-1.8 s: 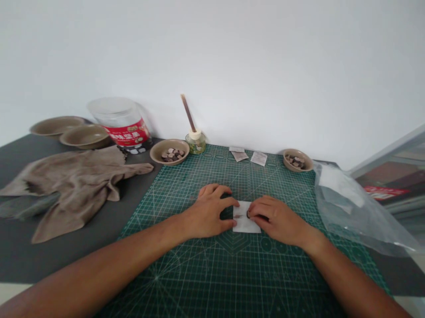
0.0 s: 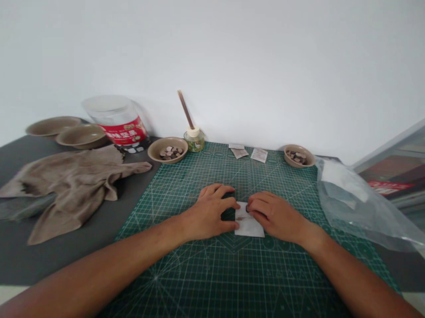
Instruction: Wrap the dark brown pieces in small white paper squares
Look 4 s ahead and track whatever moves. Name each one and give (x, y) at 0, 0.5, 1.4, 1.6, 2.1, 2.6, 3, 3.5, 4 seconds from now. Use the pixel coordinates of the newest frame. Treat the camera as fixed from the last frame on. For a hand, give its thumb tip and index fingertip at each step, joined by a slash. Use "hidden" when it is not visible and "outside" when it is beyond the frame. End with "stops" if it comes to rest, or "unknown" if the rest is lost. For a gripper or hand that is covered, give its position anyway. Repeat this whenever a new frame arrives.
small dark brown piece: (248, 208) (248, 223) (251, 215) (245, 210) (248, 223) (242, 217) (246, 207) (252, 225) (246, 207)
right hand: (253, 215)/(250, 220) (251, 222)/(250, 227) (252, 220)/(252, 226) (250, 214)/(250, 219) (250, 224)/(250, 229) (248, 220)/(248, 225) (252, 212)/(252, 218) (253, 225)/(253, 229) (253, 213)/(251, 218)

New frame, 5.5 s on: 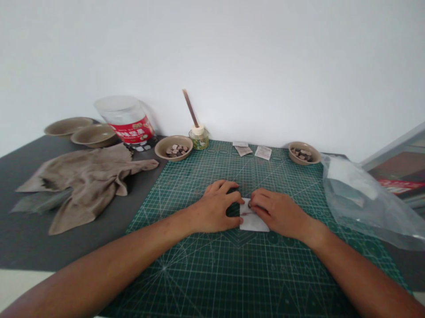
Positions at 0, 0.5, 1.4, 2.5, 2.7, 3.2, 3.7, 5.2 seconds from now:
small dark brown piece: (250, 204) (255, 219) (255, 205) (253, 204) (252, 204) (250, 216) (254, 215) (251, 219)
right hand: (256, 211)/(255, 215) (257, 219)/(257, 223) (258, 214)/(258, 220) (257, 206)/(256, 211) (256, 209)/(256, 215) (256, 217)/(255, 222) (259, 220)/(258, 226) (257, 218)/(255, 222)

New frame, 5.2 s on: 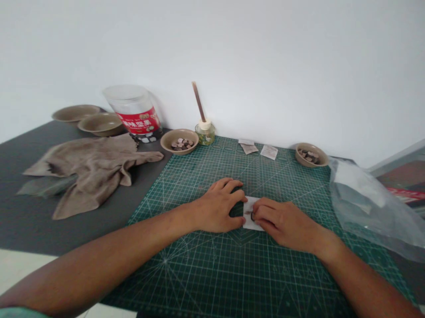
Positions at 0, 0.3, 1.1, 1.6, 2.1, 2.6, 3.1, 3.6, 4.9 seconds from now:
small dark brown piece: (253, 216) (254, 219) (250, 203) (256, 216) (255, 200) (253, 215) (256, 200) (258, 218) (258, 209)
right hand: (259, 216)/(257, 220) (258, 218)/(258, 222) (258, 209)/(255, 211) (260, 216)/(259, 222) (261, 208)/(258, 210) (259, 215)/(257, 219) (261, 207)/(259, 209) (262, 218)/(260, 222) (260, 213)/(260, 217)

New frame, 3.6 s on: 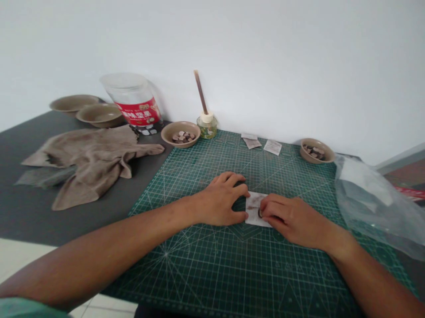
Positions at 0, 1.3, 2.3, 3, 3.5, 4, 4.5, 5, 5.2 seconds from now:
small dark brown piece: (260, 213) (260, 204) (264, 204) (259, 206) (253, 199) (257, 211) (259, 199) (253, 200) (256, 213)
right hand: (264, 213)/(263, 218) (263, 208)/(262, 213) (266, 208)/(266, 212) (262, 209)/(262, 213) (260, 205)/(258, 208) (262, 211)/(263, 217) (262, 208)/(261, 212) (261, 207)/(260, 209) (260, 212)/(260, 217)

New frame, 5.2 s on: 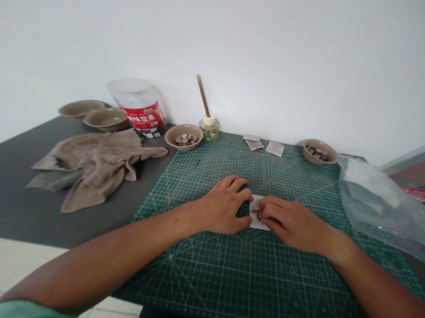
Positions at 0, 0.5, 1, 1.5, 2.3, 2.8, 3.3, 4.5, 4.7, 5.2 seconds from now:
small dark brown piece: (260, 215) (260, 198) (257, 215) (261, 213) (259, 199) (263, 214) (254, 200) (260, 216) (261, 197) (261, 222)
right hand: (264, 214)/(263, 219) (266, 205)/(264, 208) (265, 215)/(263, 220) (266, 214)/(265, 219) (266, 207)/(265, 210) (265, 215)/(266, 220) (262, 206)/(261, 208) (264, 216)/(265, 220) (266, 205)/(267, 209) (265, 220)/(267, 223)

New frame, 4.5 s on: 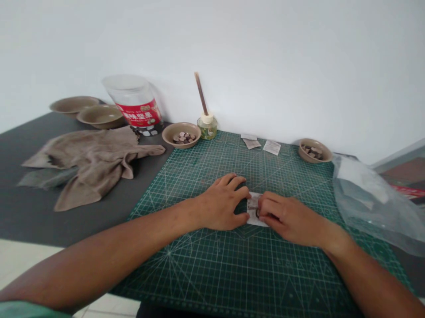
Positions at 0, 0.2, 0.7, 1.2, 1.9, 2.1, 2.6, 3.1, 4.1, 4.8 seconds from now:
small dark brown piece: (258, 213) (258, 195) (258, 218) (258, 195) (260, 192) (252, 207) (262, 198) (255, 203) (256, 215) (256, 217)
right hand: (262, 213)/(262, 217) (264, 202)/(264, 206) (262, 217)/(264, 220) (264, 204)/(264, 209) (264, 201)/(263, 205) (261, 207)/(259, 211) (264, 206)/(266, 210) (263, 205)/(263, 209) (262, 214)/(262, 219) (261, 215)/(262, 219)

